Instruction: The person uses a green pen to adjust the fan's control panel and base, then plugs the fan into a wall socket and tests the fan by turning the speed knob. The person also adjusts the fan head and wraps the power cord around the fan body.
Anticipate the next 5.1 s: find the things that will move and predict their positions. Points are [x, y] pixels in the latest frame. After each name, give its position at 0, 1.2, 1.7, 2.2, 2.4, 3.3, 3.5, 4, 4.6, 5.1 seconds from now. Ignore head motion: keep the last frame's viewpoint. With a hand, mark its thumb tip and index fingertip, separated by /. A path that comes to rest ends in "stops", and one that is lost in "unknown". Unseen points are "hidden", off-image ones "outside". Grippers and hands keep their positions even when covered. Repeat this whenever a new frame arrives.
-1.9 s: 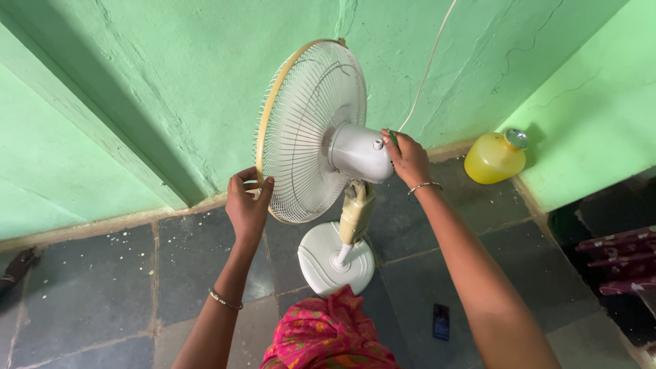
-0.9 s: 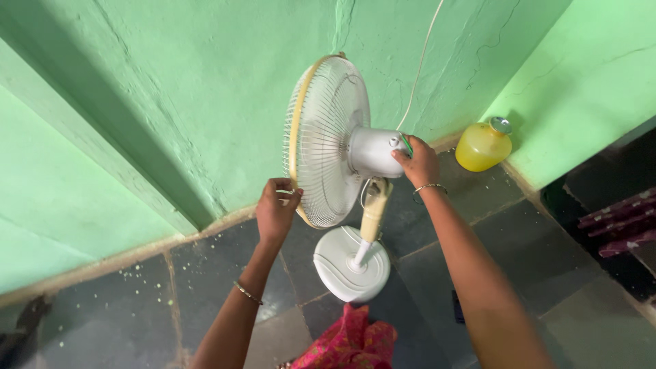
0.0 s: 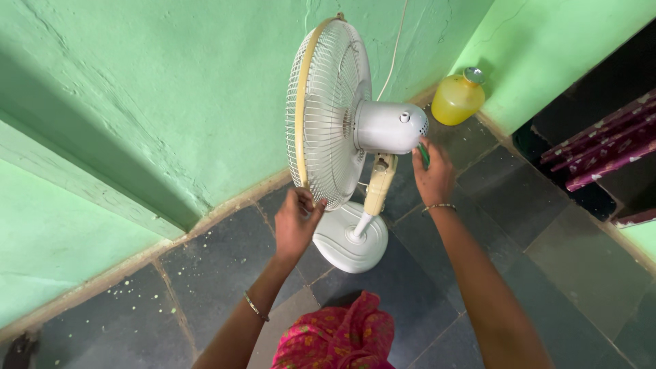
white pedestal fan: [359, 159] [369, 138] [369, 138] [371, 134] [370, 131] [365, 143] [366, 142] [373, 145] stops
green pen: [423, 155] [434, 151] [425, 153] [427, 154] [426, 153] [430, 157] [425, 156] [406, 185] [393, 225] [408, 223]
left hand: [326, 202]/[308, 199] [403, 195]/[385, 174] [413, 180]/[391, 159] [413, 179]/[384, 155] [412, 188]/[385, 161] [377, 199]/[368, 163] [382, 204]/[372, 168] [409, 219]/[397, 209] [397, 242]/[393, 227] [412, 232]/[410, 226]
right hand: [415, 152]/[422, 139] [413, 160]/[432, 132] [407, 161]/[420, 136] [409, 160]/[422, 134] [409, 161]/[419, 136] [423, 166]/[419, 150] [421, 167]/[412, 149] [408, 194]/[388, 188] [438, 207]/[433, 202] [433, 199]/[431, 192]

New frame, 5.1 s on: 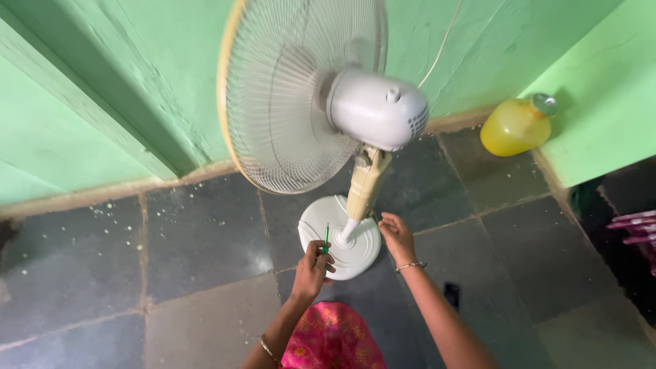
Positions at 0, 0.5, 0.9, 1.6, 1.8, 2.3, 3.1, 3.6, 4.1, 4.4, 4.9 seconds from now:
white pedestal fan: [359, 152] [376, 160] [370, 176] [370, 180] [370, 178] [371, 177] [376, 170] [380, 165] [377, 165] [375, 171] [376, 177]
green pen: [326, 242] [338, 203] [341, 210] [336, 208] [340, 206] [323, 207] [320, 210] [312, 205] [310, 205] [310, 203] [313, 198]
left hand: [325, 253]/[328, 246] [335, 208]/[339, 209] [347, 209]/[342, 216] [342, 207]/[345, 202] [346, 206]/[347, 198] [328, 207]/[330, 202] [323, 210]/[324, 206] [322, 212]/[310, 201] [323, 212]/[308, 202] [324, 211]/[309, 202] [325, 204]/[311, 194]
right hand: [380, 223]/[384, 215] [356, 211]/[367, 196] [353, 193]/[363, 187] [352, 201]/[360, 194] [352, 199]/[359, 192] [353, 196]/[358, 188] [352, 191]/[356, 190] [352, 190]/[356, 187] [353, 203]/[365, 195] [355, 221]/[367, 215] [357, 222]/[364, 215]

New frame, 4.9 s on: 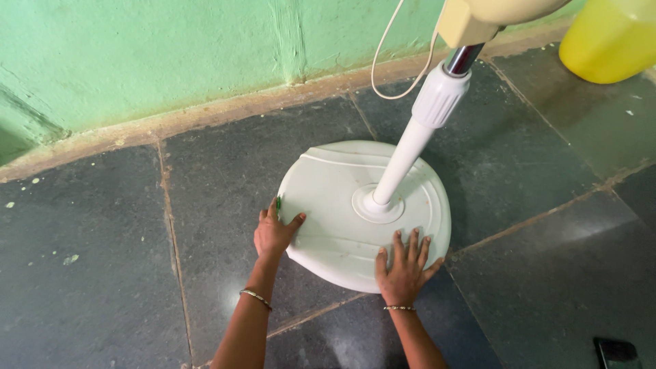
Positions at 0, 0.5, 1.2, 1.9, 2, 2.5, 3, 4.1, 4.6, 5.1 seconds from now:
white pedestal fan: [410, 149] [410, 145] [412, 145] [405, 150] [400, 153] [386, 160] [371, 169] [354, 211] stops
green pen: [278, 205] [277, 205] [352, 174] [374, 179] [372, 179] [360, 187] [341, 194] [251, 232] [250, 235] [246, 234]
left hand: [306, 218]/[274, 198] [305, 217]/[273, 200] [361, 170]/[369, 169] [379, 169]/[388, 169] [376, 170]/[386, 170] [364, 179]/[372, 173] [350, 192]/[358, 183] [280, 243]/[259, 218] [280, 242]/[258, 221] [280, 242]/[252, 221]
right hand: [383, 251]/[397, 234] [384, 248]/[394, 232] [386, 249]/[398, 233] [387, 248]/[396, 231] [388, 248]/[395, 231] [390, 251]/[392, 231] [393, 256]/[387, 235] [360, 265]/[374, 247] [350, 267]/[365, 250] [348, 268]/[364, 252]

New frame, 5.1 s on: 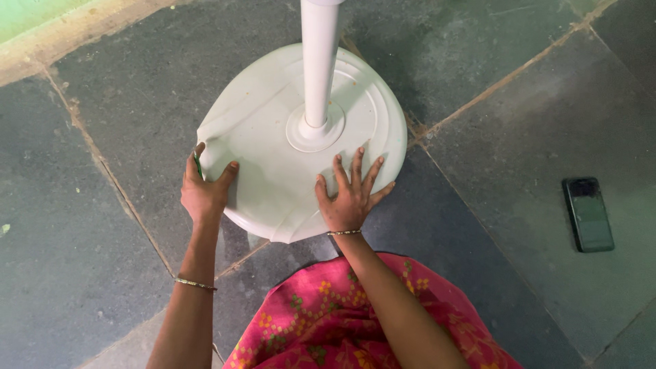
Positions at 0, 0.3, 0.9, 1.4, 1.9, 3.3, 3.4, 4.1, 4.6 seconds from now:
white pedestal fan: [316, 118] [317, 119] [317, 117] [311, 114] [314, 108] [309, 122] [306, 120] [314, 105] [301, 86]
green pen: [197, 164] [197, 166] [204, 172] [200, 175] [204, 179] [216, 203] [218, 205] [221, 171] [224, 161]
left hand: [239, 165]/[200, 147] [239, 168]/[197, 148] [244, 176]/[202, 156] [240, 176]/[198, 158] [241, 181]/[201, 159] [249, 204]/[213, 184] [250, 206]/[215, 186] [254, 180]/[217, 147] [254, 168]/[215, 143]
right hand: [320, 179]/[335, 158] [319, 180]/[332, 158] [346, 178]/[396, 169] [344, 174]/[394, 161] [347, 173]/[396, 158] [286, 72]/[297, 65] [282, 71]/[293, 62] [295, 63]/[306, 48] [283, 26]/[299, 20]

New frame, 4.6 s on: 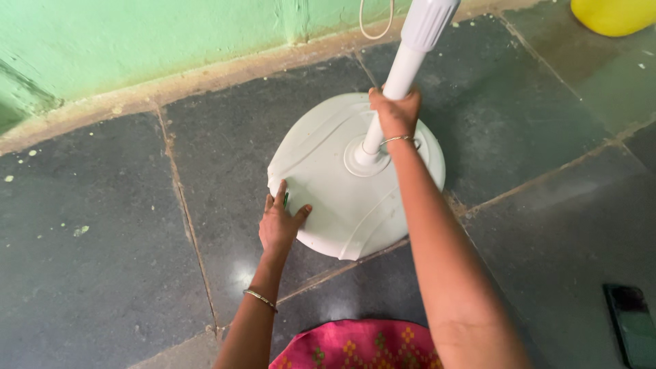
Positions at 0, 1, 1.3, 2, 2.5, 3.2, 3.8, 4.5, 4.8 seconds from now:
white pedestal fan: [373, 141] [393, 145] [401, 152] [433, 109] [429, 134] [397, 177] [379, 190] [384, 192] [387, 190]
green pen: [286, 199] [315, 237] [327, 254] [324, 252] [338, 187] [293, 225] [298, 259] [308, 271] [323, 252]
left hand: [312, 209]/[281, 182] [341, 243]/[305, 214] [354, 269]/[317, 231] [337, 269]/[325, 245] [350, 198]/[339, 187] [322, 235]/[282, 209] [329, 266]/[278, 244] [341, 285]/[284, 253] [341, 282]/[306, 241]
right hand: [370, 91]/[384, 88] [386, 116]/[397, 107] [396, 126]/[405, 119] [400, 144]/[416, 131] [435, 89]/[473, 65] [412, 255]/[468, 243] [408, 258]/[446, 228] [397, 247]/[417, 213] [376, 187]/[422, 153]

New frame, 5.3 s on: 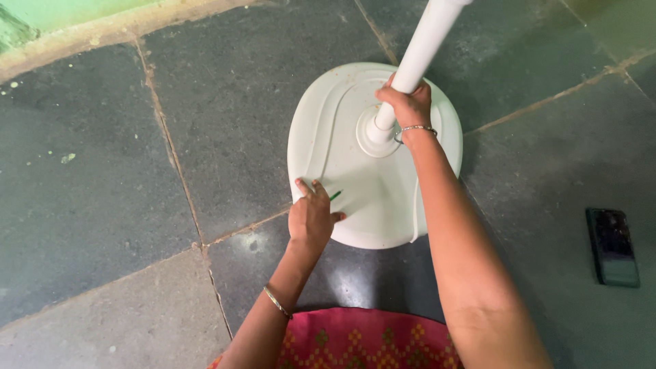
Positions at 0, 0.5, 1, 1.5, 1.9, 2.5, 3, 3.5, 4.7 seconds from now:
white pedestal fan: [384, 118] [393, 91] [406, 20] outside outside outside outside outside [398, 132]
green pen: [334, 196] [347, 208] [321, 158] outside outside outside outside outside [421, 125]
left hand: [344, 217]/[310, 179] [348, 228]/[329, 216] [331, 157]/[310, 153] outside outside outside outside outside [421, 103]/[445, 99]
right hand: [378, 90]/[386, 88] [372, 98]/[378, 91] [415, 84]/[409, 67] outside outside outside unknown

